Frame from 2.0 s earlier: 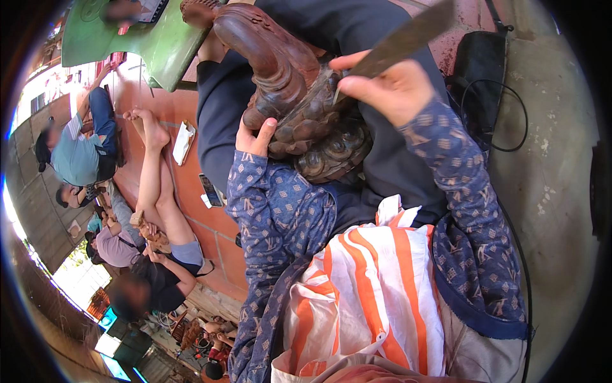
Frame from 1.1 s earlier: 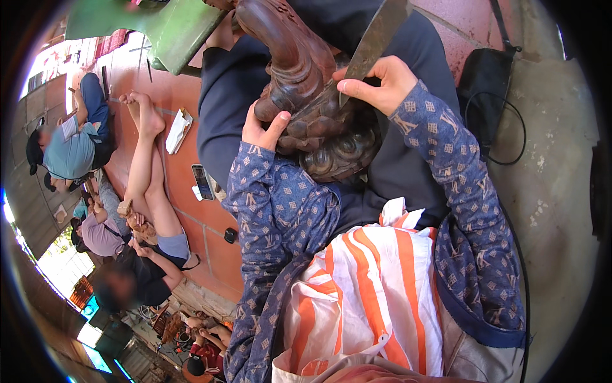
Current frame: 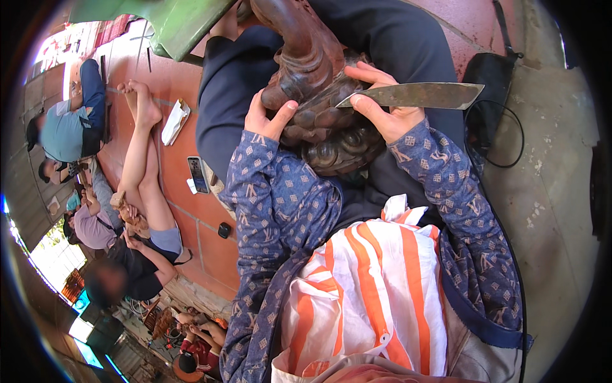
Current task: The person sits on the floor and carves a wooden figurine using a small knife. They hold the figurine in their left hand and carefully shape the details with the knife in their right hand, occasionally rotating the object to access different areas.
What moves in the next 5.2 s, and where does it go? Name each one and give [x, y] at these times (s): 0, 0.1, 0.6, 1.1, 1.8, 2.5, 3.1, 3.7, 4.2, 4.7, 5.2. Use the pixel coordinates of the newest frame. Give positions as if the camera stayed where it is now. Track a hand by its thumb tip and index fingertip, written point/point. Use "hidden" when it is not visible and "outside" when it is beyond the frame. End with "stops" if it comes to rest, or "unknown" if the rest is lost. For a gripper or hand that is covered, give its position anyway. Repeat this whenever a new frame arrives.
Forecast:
wide flat steel carving blade: [416, 95] [420, 89] [417, 88] [415, 86] [408, 74] [390, 55] [428, 80] [185, 206] [255, 199] hidden hidden
left hand: [292, 103]/[278, 89] [291, 104]/[277, 90] [291, 104]/[277, 91] [290, 104]/[276, 92] [290, 105]/[277, 91] [290, 104]/[278, 91] [255, 119]/[243, 98] [174, 211]/[179, 208] [247, 196]/[250, 196] [248, 175]/[256, 184] [245, 177]/[252, 180]
right hand: [355, 101]/[354, 90] [358, 101]/[357, 88] [356, 100]/[355, 76] [358, 99]/[356, 92] [351, 103]/[354, 98] [350, 99]/[347, 89] [395, 129]/[388, 131] [439, 65]/[435, 58] [423, 29]/[418, 1] stops

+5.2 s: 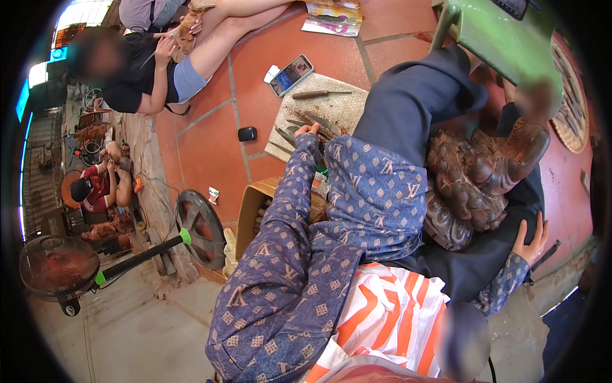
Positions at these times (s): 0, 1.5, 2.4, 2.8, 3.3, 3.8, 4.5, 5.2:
dark wooden Buddha statue: [486, 169] [486, 169] [484, 173] [485, 174] [485, 174] [484, 175] [504, 192] [502, 183]
narrow dark steel carving blade: [314, 127] [510, 215] [502, 253] [499, 251] [498, 253] [497, 256] [495, 261] [489, 257]
left hand: [318, 122]/[318, 130] [502, 219]/[492, 229] [474, 158]/[479, 125] [475, 161]/[479, 125] [475, 163]/[481, 128] [476, 163]/[481, 128] [485, 177]/[505, 162] [474, 212]/[483, 194]
right hand: [528, 221]/[542, 212] [510, 219]/[517, 215] [487, 223]/[486, 226] [482, 220]/[483, 220] [479, 220]/[481, 221] [482, 221]/[484, 221] [483, 226]/[482, 226] [479, 221]/[481, 219]

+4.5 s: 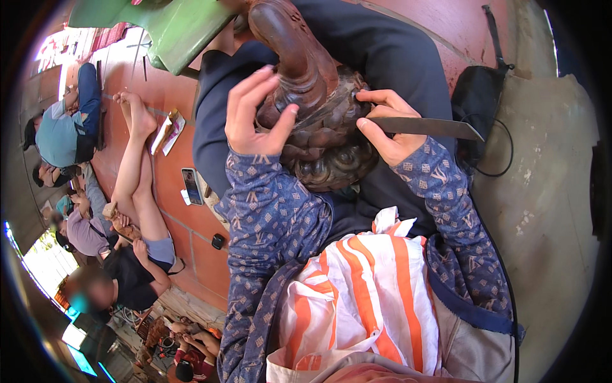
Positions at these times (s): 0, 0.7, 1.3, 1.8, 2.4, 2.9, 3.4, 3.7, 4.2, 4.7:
dark wooden Buddha statue: [312, 91] [322, 77] [312, 66] [314, 64] [313, 64] [312, 65] [312, 63] [313, 64] [321, 86] [310, 89]
narrow dark steel carving blade: [424, 126] [415, 131] [413, 122] [414, 126] [413, 126] [414, 128] [411, 128] [408, 123] [428, 111] [417, 119]
left hand: [294, 105]/[276, 77] [345, 125]/[329, 105] [347, 121]/[334, 107] [347, 122]/[339, 107] [347, 125]/[340, 108] [350, 125]/[340, 108] [347, 125]/[340, 108] [344, 127]/[338, 112] [326, 99]/[321, 75] [288, 103]/[272, 75]
right hand: [362, 125]/[367, 123] [354, 127]/[356, 122] [355, 122]/[356, 118] [354, 125]/[352, 123] [358, 123]/[355, 121] [357, 122]/[356, 122] [355, 124]/[355, 122] [354, 125]/[352, 122] [373, 106]/[365, 106] [355, 124]/[359, 123]

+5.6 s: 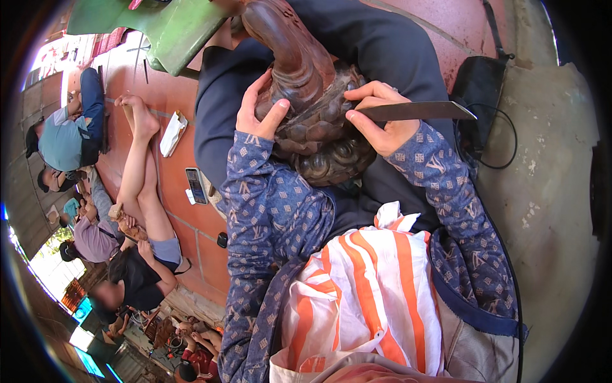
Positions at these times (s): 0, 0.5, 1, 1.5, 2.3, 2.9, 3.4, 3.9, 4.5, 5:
narrow dark steel carving blade: [415, 111] [415, 117] [415, 112] [415, 108] [410, 108] [404, 101] [400, 92] [396, 88] [398, 87] [396, 94]

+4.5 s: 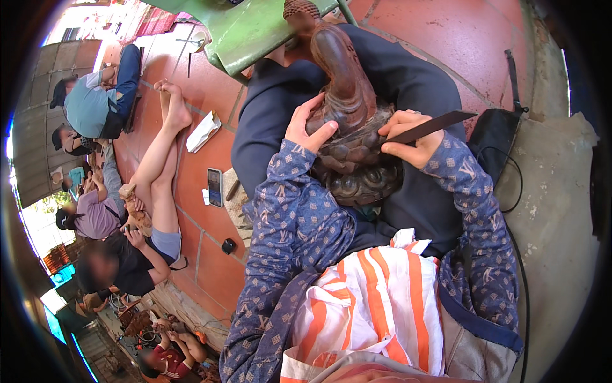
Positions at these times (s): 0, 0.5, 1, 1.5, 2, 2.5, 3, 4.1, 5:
narrow dark steel carving blade: [427, 127] [425, 134] [431, 133] [434, 133] [458, 149] [436, 154] [433, 153] [431, 156] [430, 157]
right hand: [387, 150]/[392, 144] [385, 150]/[389, 145] [386, 150]/[390, 145] [386, 150]/[391, 144] [416, 131]/[416, 130] [386, 149]/[389, 146] [384, 151]/[386, 148] [383, 153]/[385, 150] [382, 156]/[385, 153]

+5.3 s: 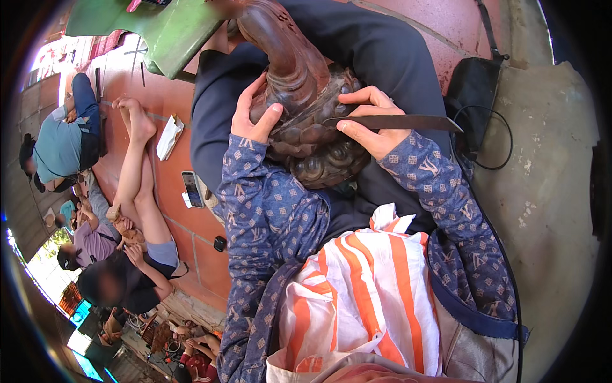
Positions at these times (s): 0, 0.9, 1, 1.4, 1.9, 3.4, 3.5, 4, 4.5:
narrow dark steel carving blade: [396, 122] [396, 126] [402, 124] [407, 115] [411, 110] [406, 114] [404, 113] [407, 96] [402, 101]
right hand: [342, 128]/[346, 123] [344, 128]/[347, 126] [346, 126]/[349, 125] [349, 120]/[350, 121] [350, 118]/[350, 119] [348, 118]/[351, 117] [347, 119]/[350, 117] [347, 113]/[350, 112] [346, 113]/[345, 110]

